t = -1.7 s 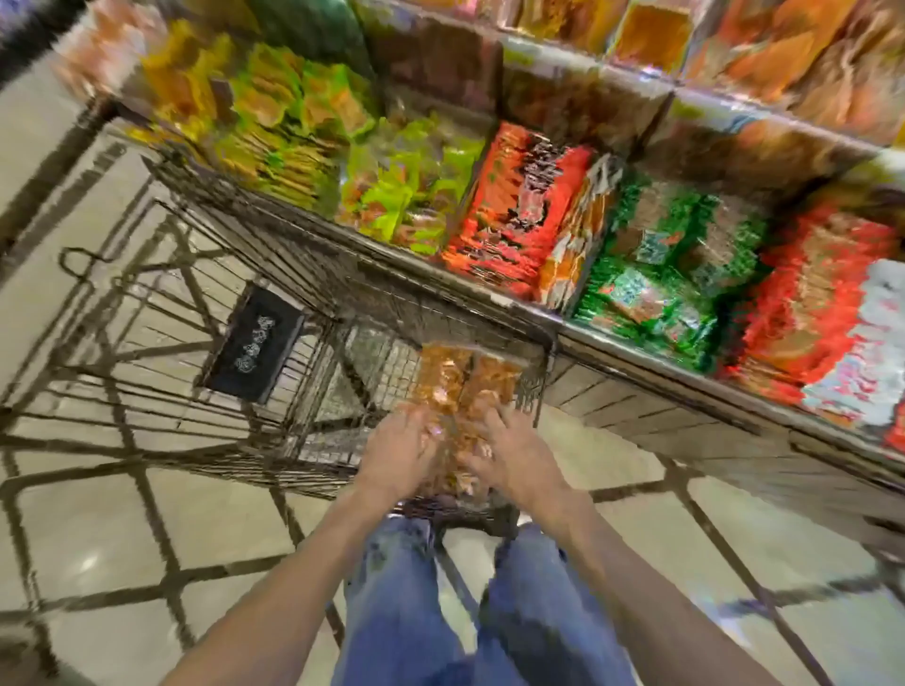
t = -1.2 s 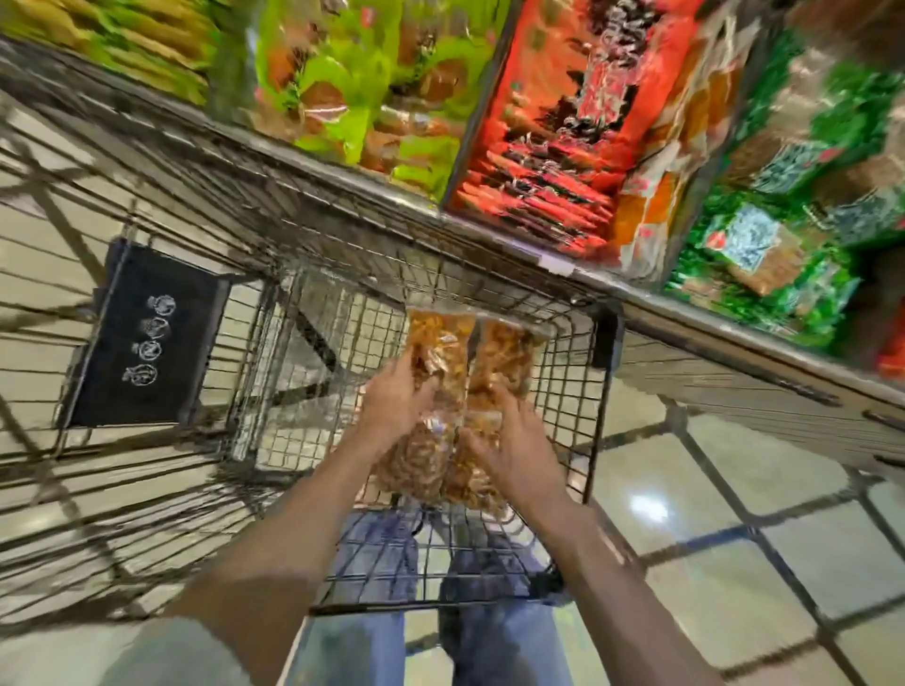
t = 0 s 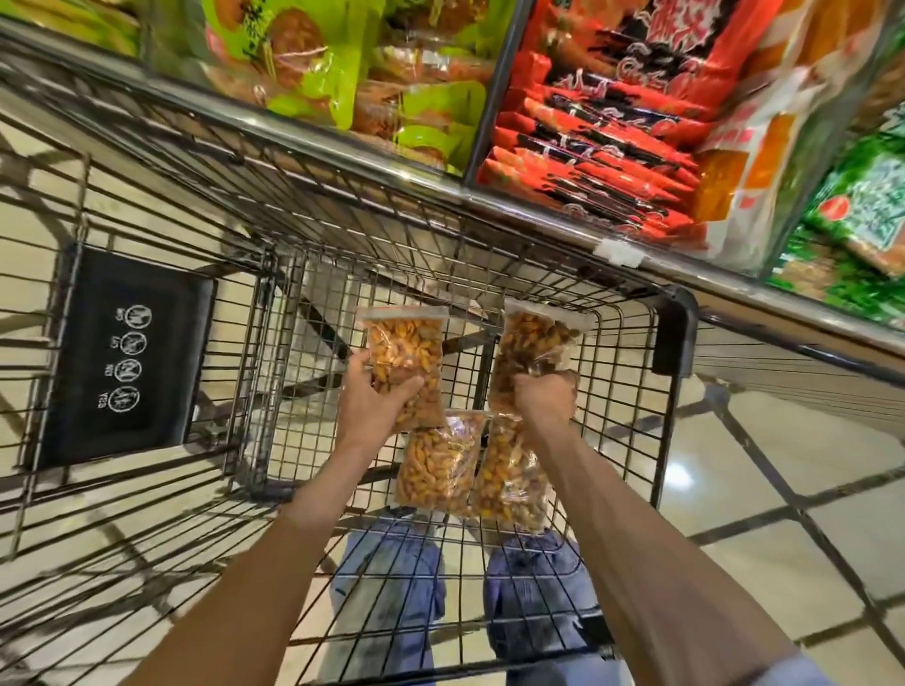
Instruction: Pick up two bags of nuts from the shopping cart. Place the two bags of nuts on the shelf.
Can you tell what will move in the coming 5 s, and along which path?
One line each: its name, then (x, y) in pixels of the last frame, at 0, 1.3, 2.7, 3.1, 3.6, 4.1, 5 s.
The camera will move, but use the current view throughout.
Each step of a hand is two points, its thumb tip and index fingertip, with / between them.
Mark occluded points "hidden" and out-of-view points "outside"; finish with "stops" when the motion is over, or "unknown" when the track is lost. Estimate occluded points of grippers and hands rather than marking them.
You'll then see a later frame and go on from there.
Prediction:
clear bag of almonds: (404, 365) (504, 570) outside outside outside outside outside
clear bag of almonds: (534, 356) (659, 559) outside outside outside outside outside
left hand: (425, 378)/(381, 352) (555, 665)/(461, 494) outside outside outside outside outside
right hand: (513, 382)/(528, 391) (670, 659)/(691, 566) outside outside outside outside outside

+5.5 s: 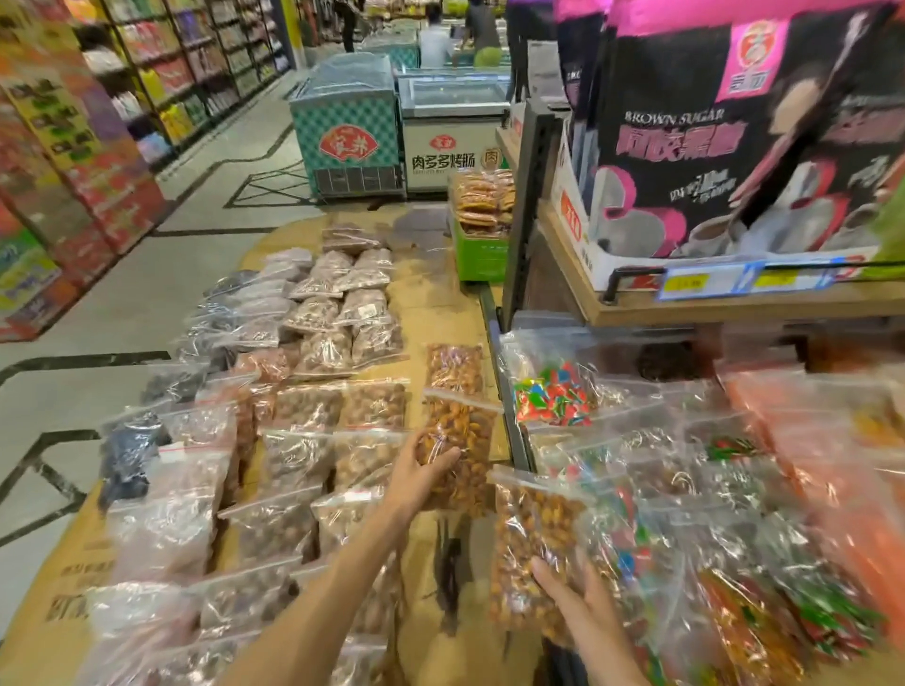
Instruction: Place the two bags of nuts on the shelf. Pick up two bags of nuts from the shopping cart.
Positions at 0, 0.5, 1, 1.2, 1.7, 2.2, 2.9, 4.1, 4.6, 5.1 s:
clear bag of almonds: (457, 446) (457, 423) (457, 408) (456, 403) (459, 399) (459, 399) (459, 399) hidden hidden hidden
clear bag of almonds: (537, 552) (494, 546) (475, 482) (471, 481) (469, 477) (473, 483) (473, 483) hidden hidden hidden
left hand: (463, 449)/(438, 427) (456, 403)/(427, 382) (441, 409)/(425, 381) (432, 408)/(417, 383) (412, 520)/(402, 470) outside outside unknown
right hand: (537, 552)/(569, 524) (480, 530)/(504, 508) (461, 478)/(489, 454) (458, 474)/(501, 451) (465, 540)/(506, 474) outside outside unknown

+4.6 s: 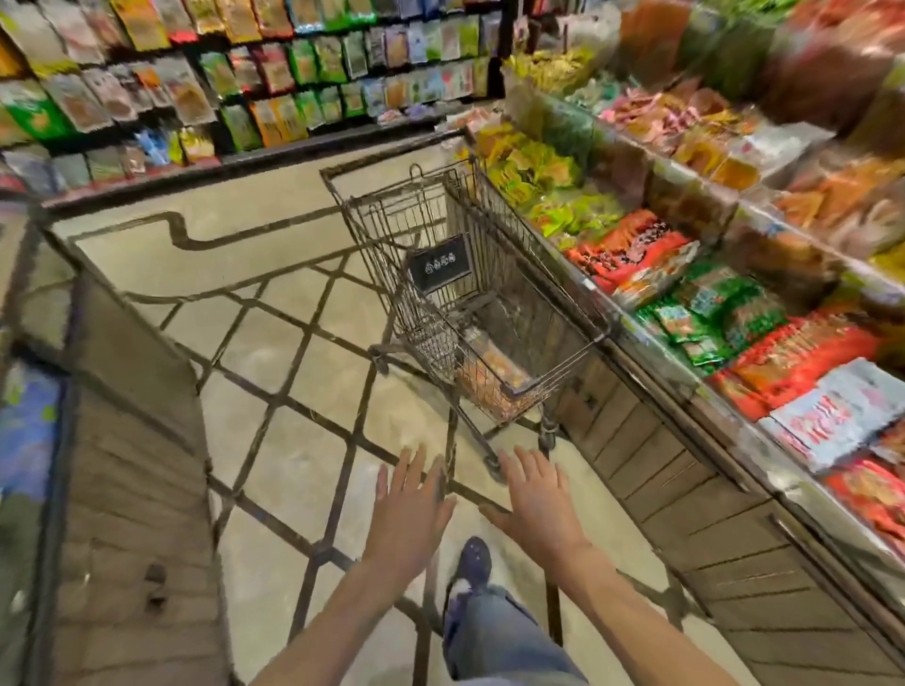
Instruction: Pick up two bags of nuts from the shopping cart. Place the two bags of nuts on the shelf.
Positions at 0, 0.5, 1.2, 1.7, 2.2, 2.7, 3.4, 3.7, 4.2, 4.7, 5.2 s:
clear bag of almonds: (481, 362) (481, 362) (481, 362) (486, 374) (470, 339) (466, 337) (490, 296) (516, 279) (585, 394) outside outside
clear bag of almonds: (503, 392) (503, 392) (503, 392) (513, 395) (512, 410) (502, 417) (521, 352) (540, 364) (589, 529) outside outside
left hand: (452, 499)/(439, 473) (494, 334)/(489, 316) (484, 346)/(490, 341) (485, 379)/(482, 374) (470, 343)/(471, 337) (467, 343)/(469, 337) (494, 291)/(490, 298) (523, 281)/(525, 281) (592, 397)/(607, 394) outside outside
right hand: (480, 497)/(502, 444) (504, 358)/(527, 332) (495, 343)/(521, 343) (499, 364)/(523, 372) (504, 380)/(530, 396) (493, 373)/(506, 405) (519, 309)/(537, 329) (540, 303)/(569, 347) (594, 486)/(616, 503) outside unknown

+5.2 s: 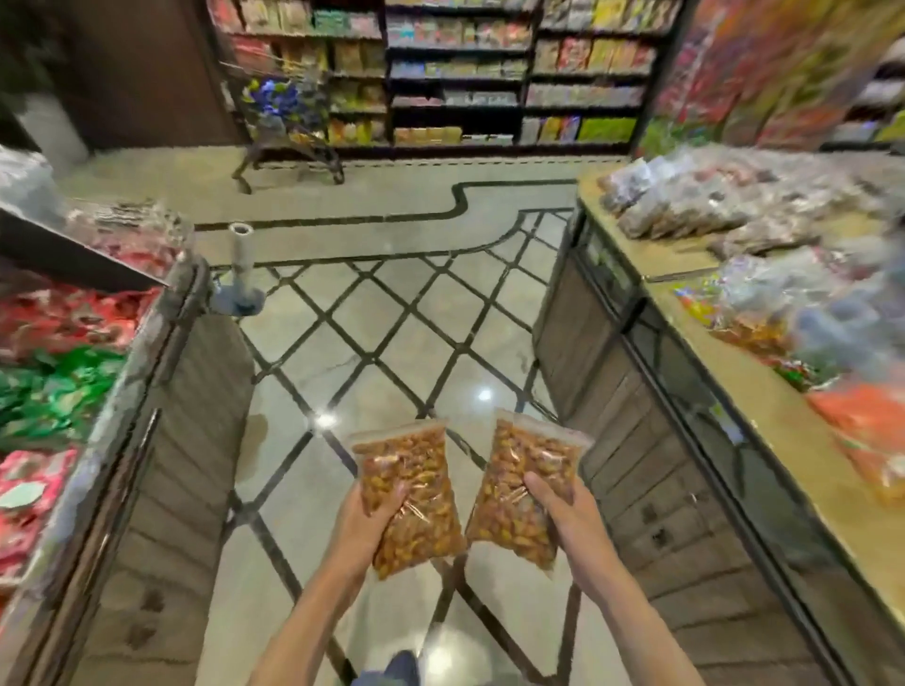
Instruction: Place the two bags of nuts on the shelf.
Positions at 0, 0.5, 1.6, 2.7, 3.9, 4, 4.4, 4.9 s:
clear bag of almonds: (409, 496) (505, 326) (627, 217) (727, 238) (734, 236) stops
clear bag of almonds: (526, 488) (588, 346) (663, 252) (687, 273) (698, 261) stops
left hand: (409, 480)/(398, 459) (510, 315)/(500, 306) (636, 207)/(636, 211) (723, 231)/(731, 227) (701, 222)/(717, 210) (700, 218)/(718, 207) (704, 191)/(719, 184) (702, 172)/(713, 167)
right hand: (525, 474)/(530, 459) (591, 326)/(595, 328) (671, 215)/(675, 238) (703, 230)/(706, 257) (701, 231)/(737, 247) (705, 223)/(743, 241) (712, 198)/(744, 206) (707, 173)/(741, 180)

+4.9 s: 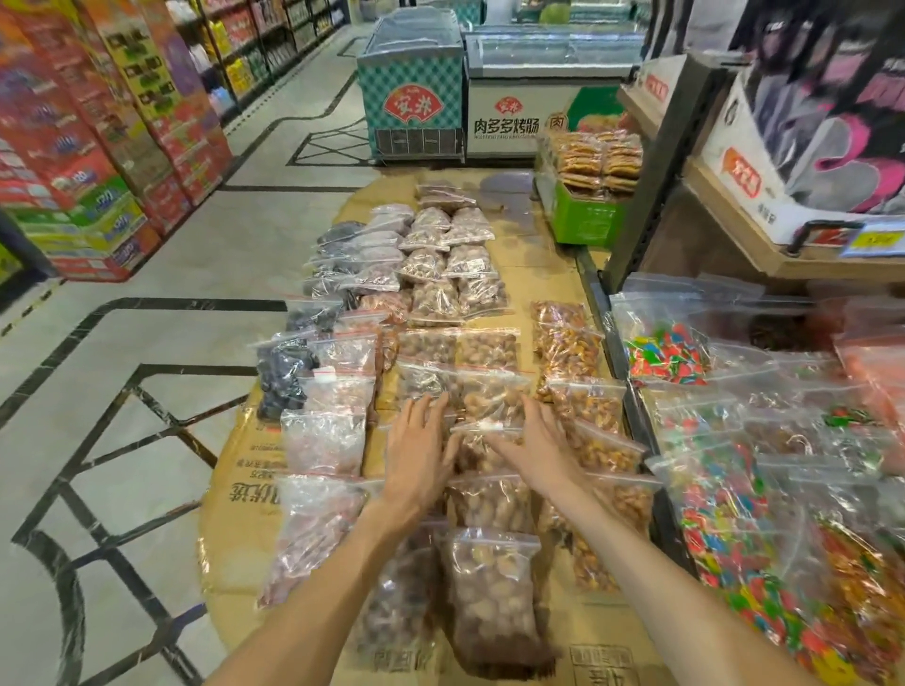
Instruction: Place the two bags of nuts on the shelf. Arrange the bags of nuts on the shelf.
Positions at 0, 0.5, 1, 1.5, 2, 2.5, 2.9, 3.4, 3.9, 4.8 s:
bag of dark round nuts: (428, 388) (428, 388) (428, 393) (422, 371) stops
bag of light brown nuts: (493, 395) (493, 395) (489, 395) (487, 371) stops
bag of dark round nuts: (426, 444) (426, 444) (426, 444) (426, 444) (426, 444) (423, 438) (424, 419) stops
bag of light brown nuts: (488, 447) (488, 447) (488, 447) (488, 447) (488, 447) (486, 451) (488, 422) (490, 414) stops
left hand: (460, 427)/(442, 391) (448, 394)/(422, 349) (448, 393)/(414, 366) (450, 382)/(403, 341) (442, 384)/(407, 340) (442, 454)/(396, 419) (431, 420)/(403, 386) (430, 413)/(406, 412) (419, 404)/(409, 397) (424, 418)/(409, 420)
right hand: (483, 431)/(520, 386) (465, 396)/(517, 358) (475, 402)/(507, 370) (471, 393)/(519, 350) (470, 397)/(517, 356) (465, 450)/(528, 417) (479, 431)/(525, 391) (478, 419)/(526, 400) (475, 436)/(534, 404) (483, 431)/(535, 414)

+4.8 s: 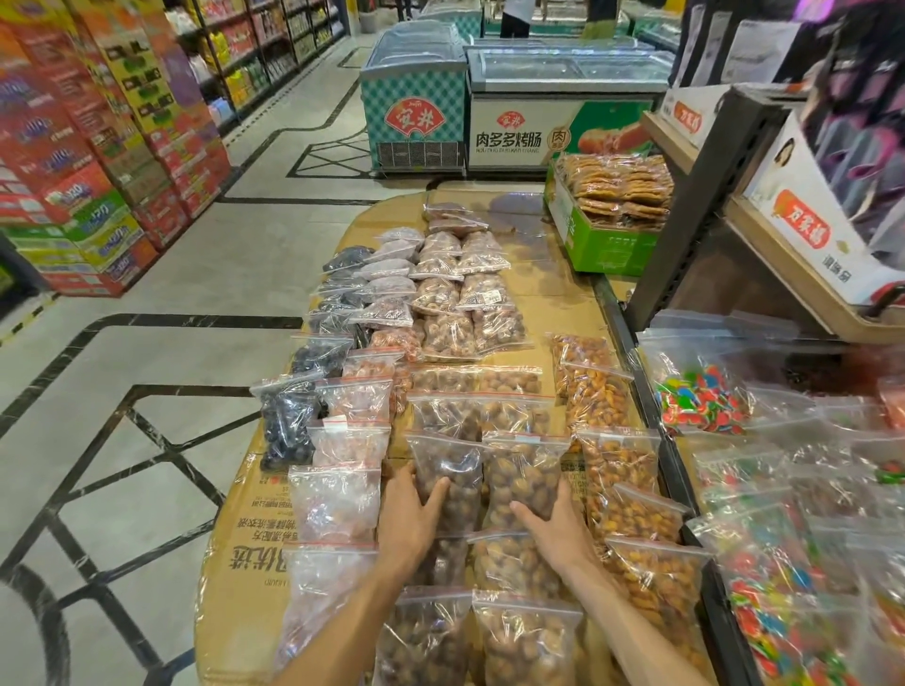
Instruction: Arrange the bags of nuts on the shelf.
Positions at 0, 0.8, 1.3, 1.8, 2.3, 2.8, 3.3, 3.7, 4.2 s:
bag of dark round nuts: (437, 563) (433, 568) (438, 555) (449, 539) (450, 527) stops
bag of light brown nuts: (513, 564) (515, 571) (522, 560) (533, 542) (537, 531) stops
bag of dark round nuts: (423, 639) (423, 639) (423, 639) (423, 639) (423, 639) (429, 647) (442, 617) stops
bag of light brown nuts: (527, 644) (527, 644) (527, 644) (527, 644) (527, 644) (528, 659) (542, 609) (541, 608) (535, 617)
left hand: (446, 476)/(428, 477) (456, 551)/(409, 501) (452, 550)/(448, 524) (440, 513)/(417, 493) (446, 583)/(412, 541) (445, 642)/(395, 579) (457, 623)/(420, 575) (467, 613)/(399, 556) (462, 608)/(408, 558)
right hand: (511, 492)/(564, 468) (500, 546)/(562, 514) (521, 558)/(552, 520) (521, 538)/(572, 504) (506, 592)/(574, 548) (491, 656)/(545, 615) (531, 627)/(575, 565) (533, 604)/(578, 554) (530, 612)/(572, 569)

